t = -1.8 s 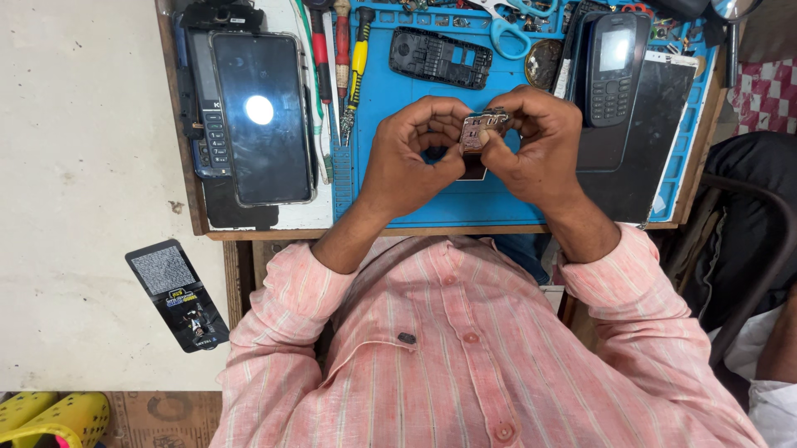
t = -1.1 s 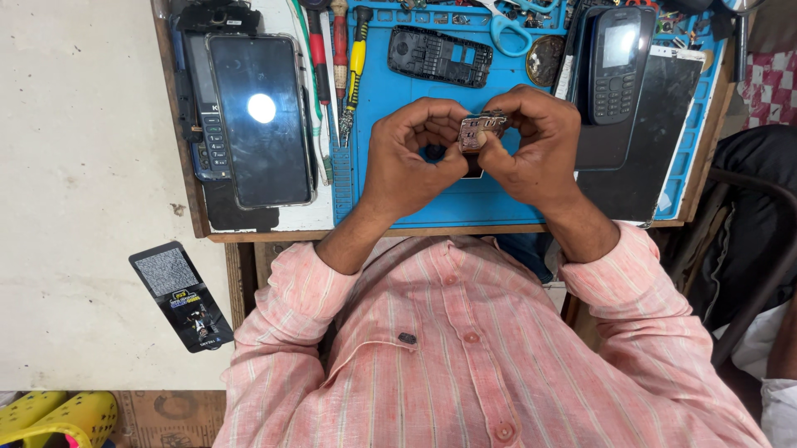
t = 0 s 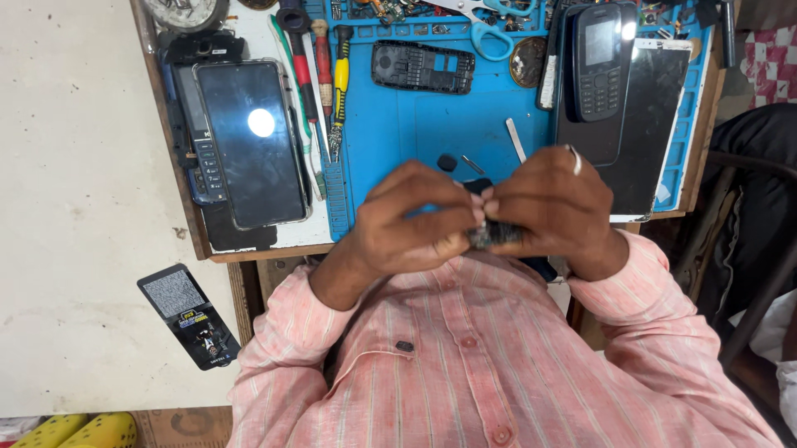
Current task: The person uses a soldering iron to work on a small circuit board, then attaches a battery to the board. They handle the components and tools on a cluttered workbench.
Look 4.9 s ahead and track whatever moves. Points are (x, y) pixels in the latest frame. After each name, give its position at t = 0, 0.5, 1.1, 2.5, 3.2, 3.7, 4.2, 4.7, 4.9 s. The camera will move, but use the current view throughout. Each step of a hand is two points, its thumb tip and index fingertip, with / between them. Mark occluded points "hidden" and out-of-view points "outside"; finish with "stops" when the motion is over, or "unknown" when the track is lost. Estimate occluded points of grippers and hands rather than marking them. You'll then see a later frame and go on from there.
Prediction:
small phone circuit board with attached display: (488, 231) (497, 260) (505, 280) (497, 265) (496, 259) (494, 254) (491, 253) (473, 233) (467, 230)
black phone battery with white label: (478, 188) (482, 211) (485, 234) (486, 228) (485, 214) (483, 204) (488, 200) (475, 188) (464, 187)
left hand: (474, 220)/(477, 212) (485, 254)/(487, 250) (483, 273)/(492, 279) (481, 264)/(484, 267) (481, 253)/(488, 247) (484, 247)/(494, 238) (482, 245)/(488, 235) (465, 205)/(467, 202) (464, 201)/(457, 205)
right hand: (474, 232)/(493, 204) (497, 255)/(497, 238) (506, 257)/(510, 254) (500, 259)/(517, 245) (490, 260)/(505, 235) (494, 257)/(502, 234) (496, 257)/(502, 235) (493, 212)/(487, 223) (478, 215)/(477, 216)

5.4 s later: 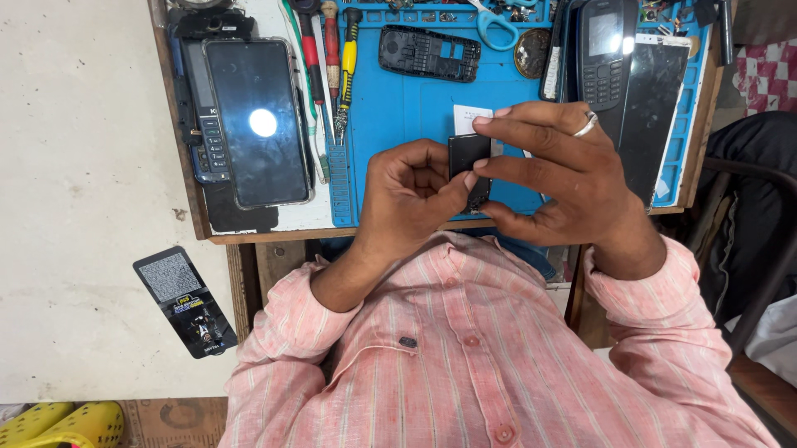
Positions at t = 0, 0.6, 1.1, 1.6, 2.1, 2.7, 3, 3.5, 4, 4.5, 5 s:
small phone circuit board with attached display: (473, 194) (482, 174) (487, 176) (485, 171) (488, 170) (490, 172) (490, 172) (489, 169) (488, 169) (486, 164) (489, 153)
black phone battery with white label: (470, 163) (494, 141) (494, 144) (493, 138) (496, 136) (497, 139) (499, 139) (501, 135) (499, 134) (499, 131) (504, 121)
left hand: (469, 177)/(467, 174) (475, 192)/(475, 141) (477, 187)/(477, 138) (476, 183)/(477, 133) (478, 181)/(477, 133) (478, 179)/(477, 134) (479, 179)/(478, 133) (479, 177)/(479, 132) (475, 167)/(481, 129) (471, 175)/(481, 129) (486, 186)/(473, 126)
right hand: (479, 201)/(485, 167) (497, 192)/(506, 140) (495, 191)/(506, 142) (499, 179)/(507, 134) (500, 169)/(510, 133) (501, 175)/(510, 138) (491, 182)/(509, 139) (494, 178)/(511, 140) (493, 176)/(510, 142) (494, 171)/(514, 139) (503, 157)/(521, 126)

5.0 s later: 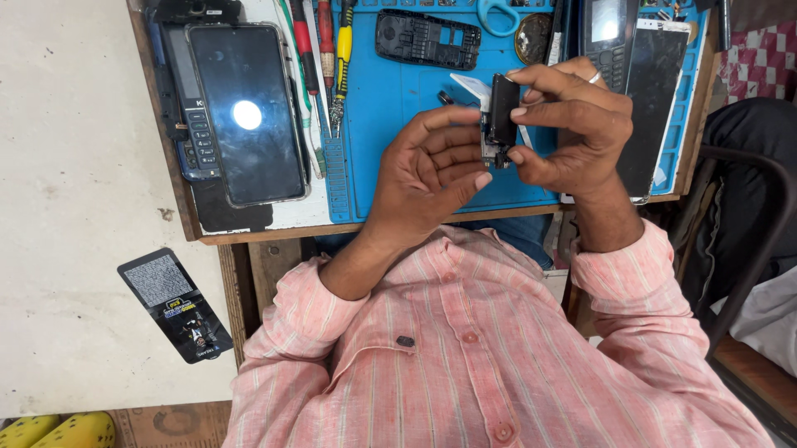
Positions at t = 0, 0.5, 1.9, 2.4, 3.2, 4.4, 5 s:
small phone circuit board with attached display: (488, 144) (488, 143) (508, 110) (501, 101) (500, 96) stops
left hand: (485, 179)/(471, 116) (483, 169)/(484, 119) (485, 110)/(490, 85) (461, 97)/(498, 72) (459, 92)/(502, 64) stops
right hand: (502, 148)/(521, 116) (498, 152)/(518, 118) (527, 99)/(512, 92) (530, 92)/(504, 89) (537, 82)/(503, 80) (538, 88)/(500, 87) (531, 87)/(498, 84)

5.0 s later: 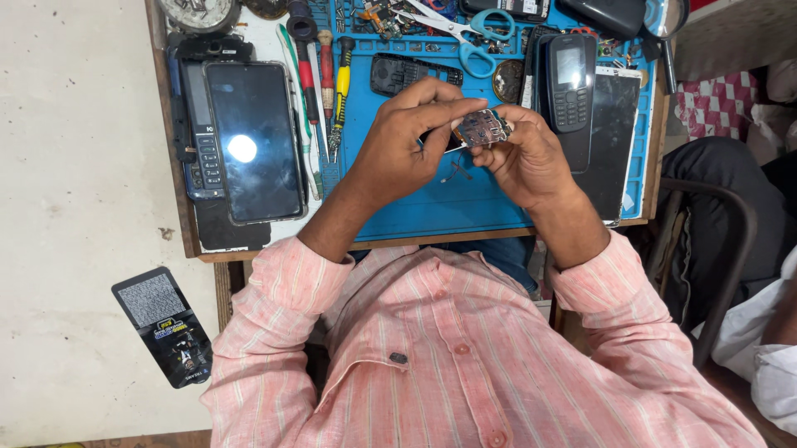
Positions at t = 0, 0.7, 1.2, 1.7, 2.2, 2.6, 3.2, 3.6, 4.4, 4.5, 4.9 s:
left hand: (453, 123)/(484, 102) (453, 124)/(483, 105) (452, 125)/(482, 107) (453, 124)/(483, 106) (452, 124)/(480, 104) (456, 122)/(477, 104) (455, 121)/(474, 104) (454, 122)/(472, 105) (451, 117)/(468, 105) stops

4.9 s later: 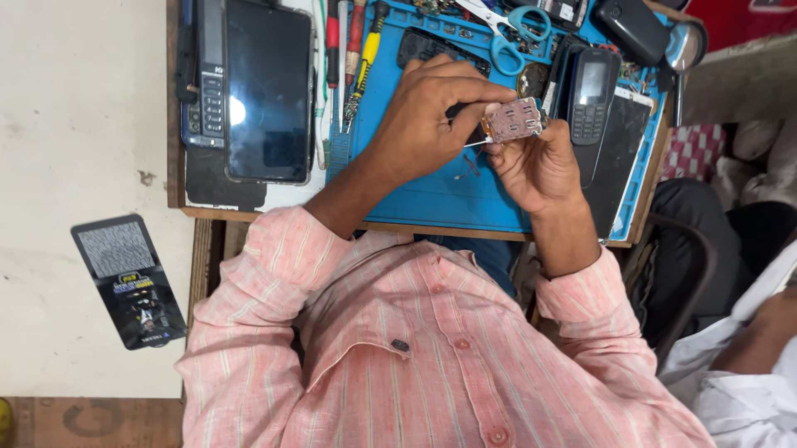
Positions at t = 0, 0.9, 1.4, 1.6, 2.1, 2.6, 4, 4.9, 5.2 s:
right hand: (543, 118)/(505, 110) (541, 116)/(504, 113) (539, 122)/(502, 111) (536, 122)/(500, 114) (528, 127)/(494, 117) (532, 136)/(496, 128) (518, 132)/(488, 128) (526, 123)/(490, 125) (514, 124)/(490, 123)

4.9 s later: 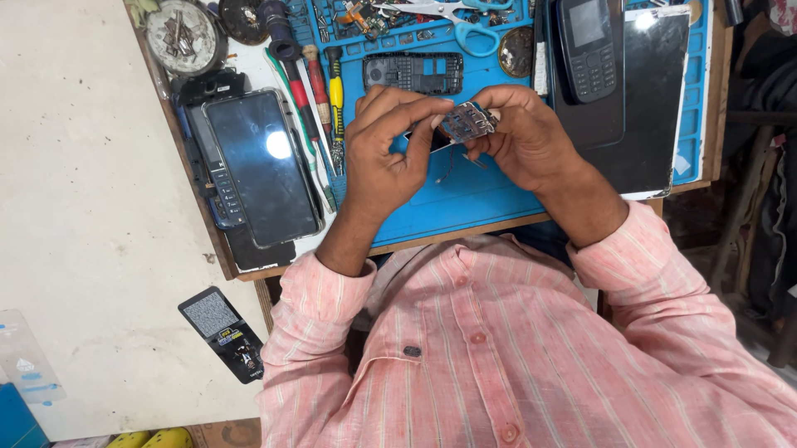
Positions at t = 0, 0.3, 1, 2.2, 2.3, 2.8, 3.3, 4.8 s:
small phone circuit board with attached display: (466, 122) (464, 122) (464, 121) (383, 85) (369, 89) (399, 100) (424, 119) (388, 140)
black phone battery with white label: hidden hidden hidden (464, 108) (469, 125) (452, 181) stops
left hand: (437, 115)/(446, 103) (437, 114)/(446, 103) (434, 114)/(445, 99) (368, 119)/(358, 37) (345, 119)/(342, 32) (376, 136)/(383, 46) (432, 159)/(422, 64) (389, 168)/(387, 95)
right hand: (501, 106)/(469, 117) (489, 110)/(466, 116) (497, 107)/(463, 118) (453, 126)/(442, 111) (454, 141)/(452, 133) (462, 126)/(471, 102) (424, 111)/(439, 101) outside

